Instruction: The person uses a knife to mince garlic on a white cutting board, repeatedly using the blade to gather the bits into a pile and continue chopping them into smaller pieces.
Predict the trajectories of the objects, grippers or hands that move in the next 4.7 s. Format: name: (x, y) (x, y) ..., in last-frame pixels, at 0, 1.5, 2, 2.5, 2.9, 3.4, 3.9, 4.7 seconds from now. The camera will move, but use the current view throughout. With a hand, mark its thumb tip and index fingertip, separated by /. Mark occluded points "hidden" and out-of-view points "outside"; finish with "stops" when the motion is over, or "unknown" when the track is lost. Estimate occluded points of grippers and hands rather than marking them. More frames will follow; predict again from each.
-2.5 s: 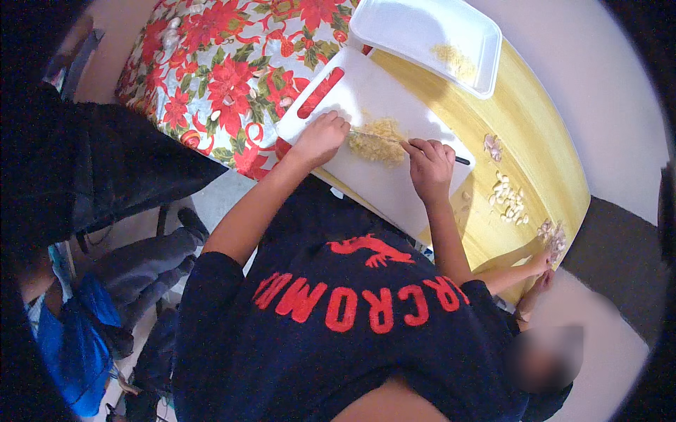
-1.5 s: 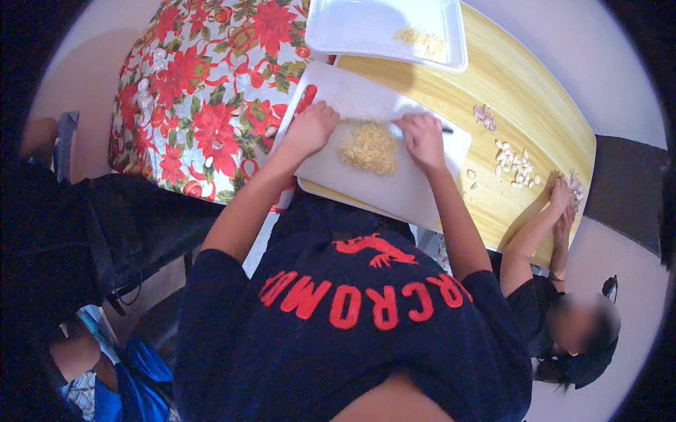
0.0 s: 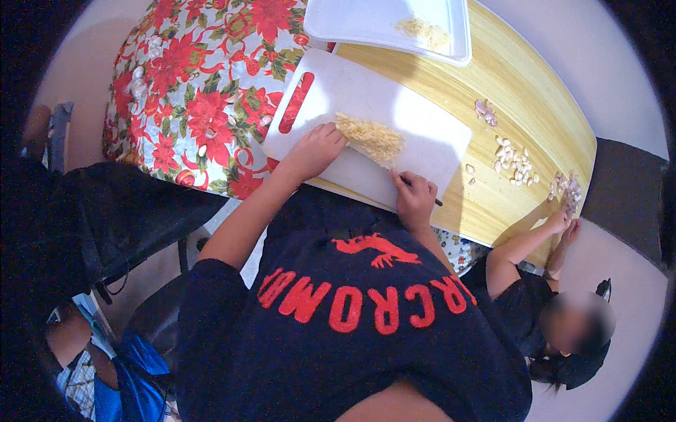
black-handled kitchen knife: (389, 169) (401, 139) (395, 131) (365, 99) (408, 125) (402, 138) (433, 165) (384, 129)
left hand: (333, 150)/(336, 143) (332, 141)/(335, 138) (331, 141)/(334, 136) (309, 141)/(310, 136) (343, 167)/(344, 162) (343, 165)/(343, 161) (377, 192)/(376, 189) (313, 123)/(311, 121)
right hand: (403, 185)/(392, 170) (412, 144)/(399, 134) (411, 137)/(399, 130) (384, 102)/(365, 97) (425, 130)/(409, 127) (421, 143)/(407, 139) (447, 164)/(433, 160) (404, 134)/(389, 127)

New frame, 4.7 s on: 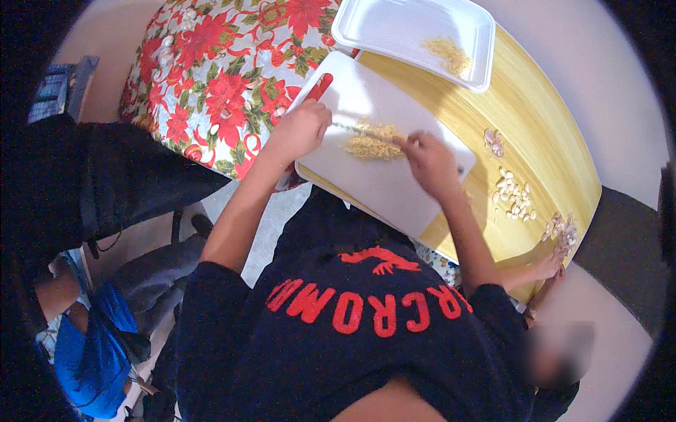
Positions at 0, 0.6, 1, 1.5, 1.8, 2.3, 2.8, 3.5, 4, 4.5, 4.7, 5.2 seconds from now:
black-handled kitchen knife: (391, 140) (438, 142) (415, 160) (403, 159) (413, 177) (396, 162) (381, 173) (375, 163) (368, 154) (362, 158) (365, 166) (400, 108)
left hand: (324, 122)/(322, 121) (378, 113)/(383, 112) (368, 119)/(372, 117) (369, 113)/(372, 112) (375, 127)/(377, 126) (374, 114)/(374, 113) (375, 116)/(375, 115) (374, 110)/(372, 106) (372, 104)/(370, 101) (372, 108)/(371, 106) (372, 110)/(370, 107) (332, 95)/(335, 93)
right hand: (409, 149)/(396, 139) (446, 157)/(438, 141) (420, 177)/(415, 159) (404, 176)/(404, 157) (417, 202)/(417, 181) (395, 189)/(398, 170) (379, 195)/(384, 178) (365, 191)/(375, 171) (361, 183)/(371, 165) (352, 182)/(364, 162) (353, 186)/(366, 166) (420, 127)/(406, 113)

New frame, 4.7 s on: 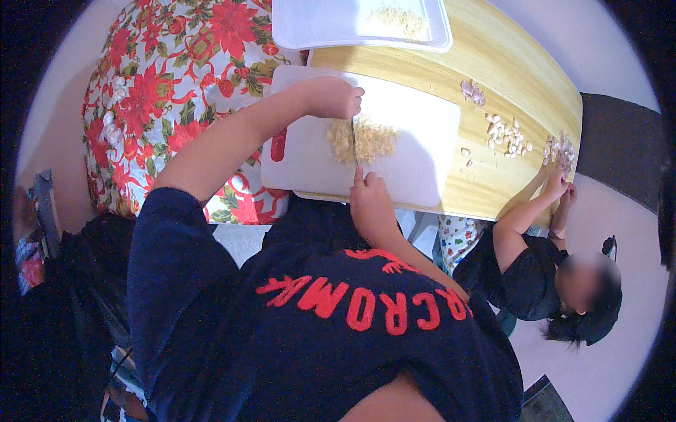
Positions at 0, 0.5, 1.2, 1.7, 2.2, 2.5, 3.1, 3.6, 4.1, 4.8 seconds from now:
black-handled kitchen knife: (357, 161) (369, 92) (383, 138) (376, 129) (371, 127) (379, 113) (360, 115) (348, 104) (332, 93) (332, 87)
left hand: (341, 103)/(338, 101) (296, 105)/(298, 101) (319, 172)/(320, 166) (316, 170)/(316, 164) (317, 170)/(317, 165) (329, 160)/(329, 155) (319, 167)/(319, 160) (318, 168)/(316, 156) (303, 161)/(300, 151) (301, 148)/(299, 138)
right hand: (354, 185)/(358, 161) (396, 103)/(377, 94) (406, 136)/(389, 133) (396, 128)/(380, 125) (393, 123)/(376, 121) (400, 108)/(382, 108) (378, 108)/(363, 111) (366, 97)/(351, 101) (347, 81)/(332, 86) (348, 78)/(334, 79)

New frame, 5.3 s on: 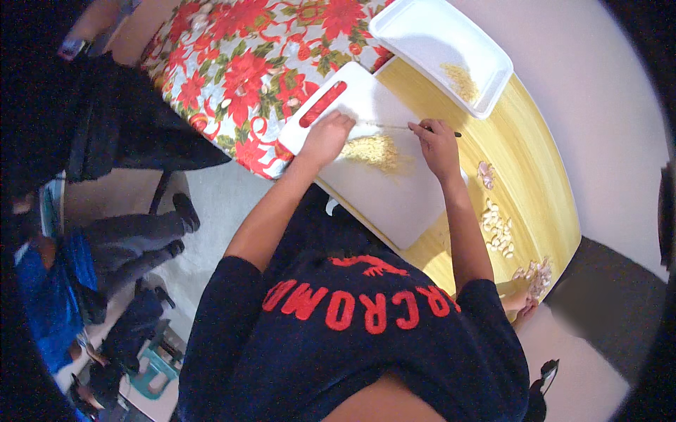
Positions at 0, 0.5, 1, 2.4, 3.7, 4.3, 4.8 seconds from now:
black-handled kitchen knife: (404, 128) (424, 165) (397, 185) (385, 179) (421, 178) (428, 163) (437, 196)
left hand: (343, 131)/(348, 124) (360, 123)/(369, 118) (314, 118)/(321, 108) (378, 221)/(392, 187) (378, 181)/(381, 139) (359, 148)/(360, 149) (352, 147)/(354, 144)
right hand: (420, 135)/(410, 125) (435, 190)/(433, 173) (394, 207)/(403, 191) (392, 197)/(396, 185) (427, 204)/(422, 190) (432, 179)/(430, 165) (446, 205)/(441, 195)

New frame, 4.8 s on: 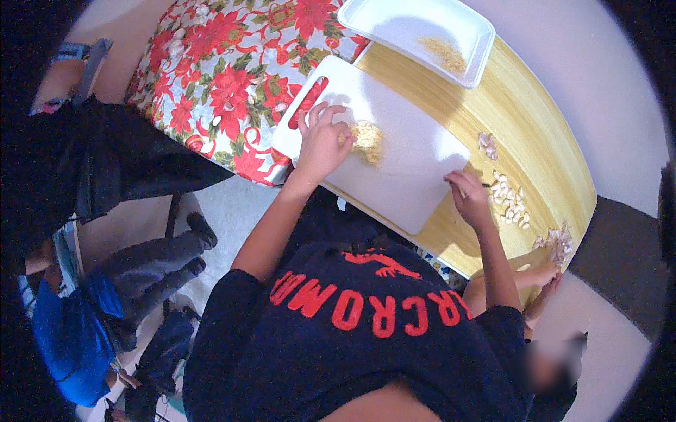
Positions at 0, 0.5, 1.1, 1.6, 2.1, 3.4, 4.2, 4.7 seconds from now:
black-handled kitchen knife: (441, 176) (388, 155) (383, 150) (388, 141) (391, 134) (384, 140) (390, 126) (379, 122)
left hand: (346, 141)/(348, 137) (330, 168)/(334, 161) (331, 165)/(333, 151) (333, 163)/(335, 149) (335, 158)/(339, 146) (328, 159)/(329, 145) (334, 157)/(336, 142) (324, 158)/(326, 143)
right hand: (452, 184)/(445, 175) (412, 163)/(395, 153) (408, 156)/(390, 145) (409, 145)/(392, 138) (411, 135)/(394, 128) (404, 149)/(385, 139) (407, 134)/(393, 129) (394, 126)/(382, 123)

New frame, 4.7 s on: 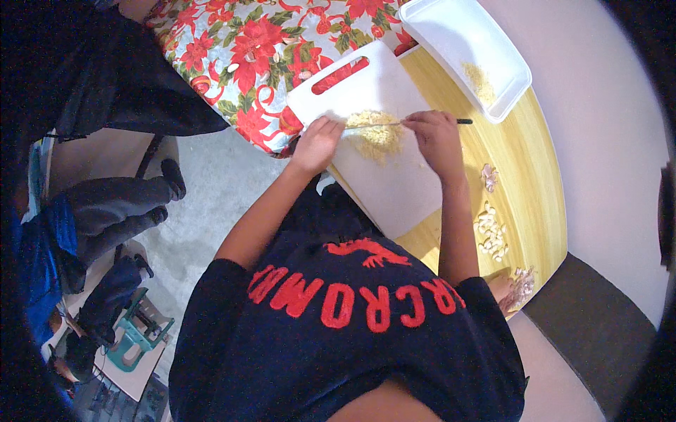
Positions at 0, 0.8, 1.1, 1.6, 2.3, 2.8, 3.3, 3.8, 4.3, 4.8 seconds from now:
black-handled kitchen knife: (401, 124) (401, 127) (401, 130) (391, 148) (398, 127) (398, 142) (388, 150) (393, 145) stops
left hand: (334, 140)/(341, 126) (337, 133)/(342, 121) (336, 134)/(341, 122) (337, 134)/(342, 123) (336, 125)/(341, 117) (340, 125)/(348, 113) (337, 122)/(344, 112) (341, 119)/(349, 109) stops
right hand: (414, 133)/(404, 126) (415, 134)/(405, 129) (416, 139)/(407, 132) (411, 160)/(401, 151) (412, 138)/(401, 127) (410, 160)/(401, 148) (399, 167)/(392, 153) (407, 161)/(400, 145) (401, 163)/(395, 148) (409, 162)/(401, 148)

